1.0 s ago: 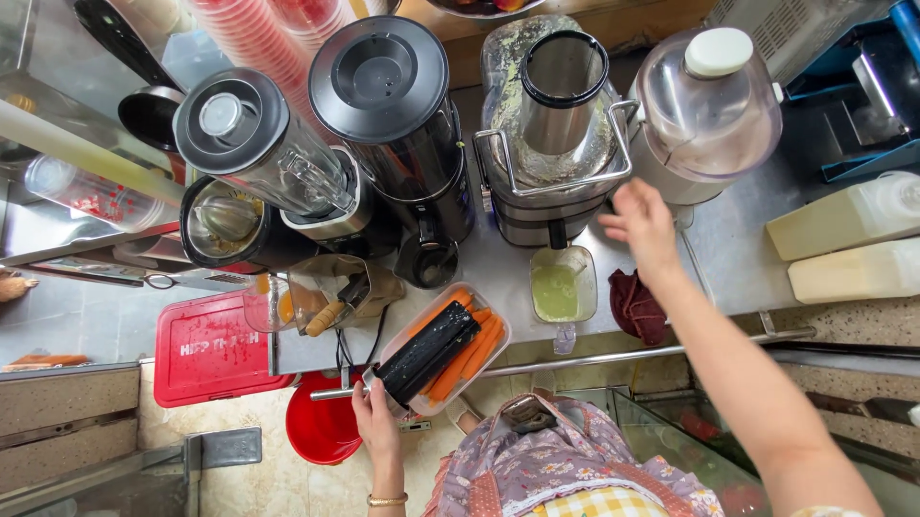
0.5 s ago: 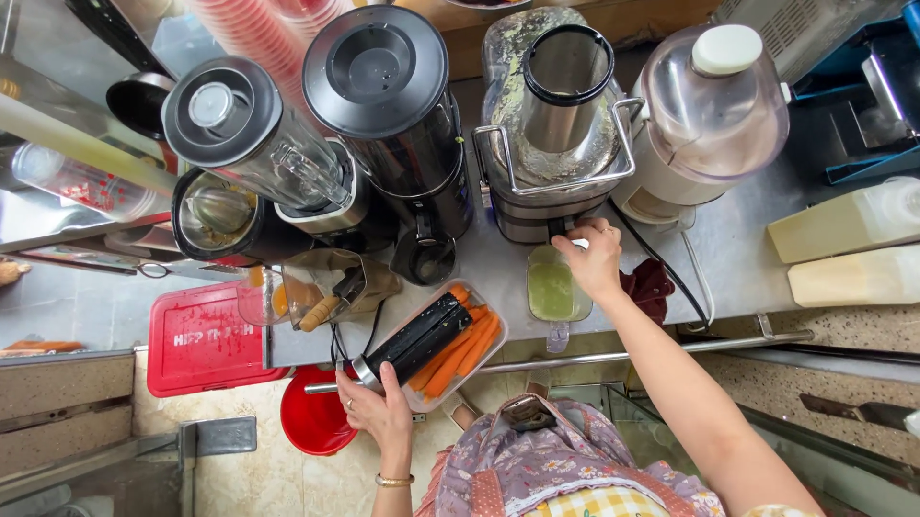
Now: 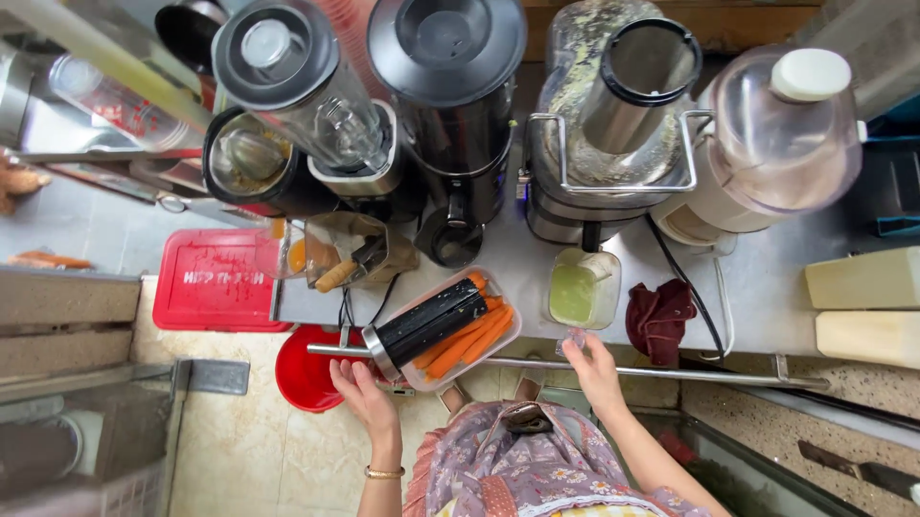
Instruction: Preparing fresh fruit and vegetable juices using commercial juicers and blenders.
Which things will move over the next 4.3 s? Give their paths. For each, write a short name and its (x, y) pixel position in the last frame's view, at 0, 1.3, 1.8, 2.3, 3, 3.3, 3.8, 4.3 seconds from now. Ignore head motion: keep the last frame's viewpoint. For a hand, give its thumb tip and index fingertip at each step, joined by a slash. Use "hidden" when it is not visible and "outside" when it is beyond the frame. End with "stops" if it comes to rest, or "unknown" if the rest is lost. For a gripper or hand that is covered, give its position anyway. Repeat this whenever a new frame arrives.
clear plastic juice pitcher: (582, 292) (410, 388) (398, 384) (396, 393) (183, 392) (185, 379) (166, 230) (156, 182)
red cooler lid: (220, 280) (220, 280) (220, 280) (220, 280) (220, 280) (267, 281) (219, 163) (219, 163)
right hand: (575, 341)/(574, 341) (408, 373)/(427, 378) (392, 349)/(414, 354) (437, 361)/(429, 384) (238, 406)/(239, 383) (316, 327)/(319, 325) (262, 231)/(270, 217) (273, 224)/(278, 209)

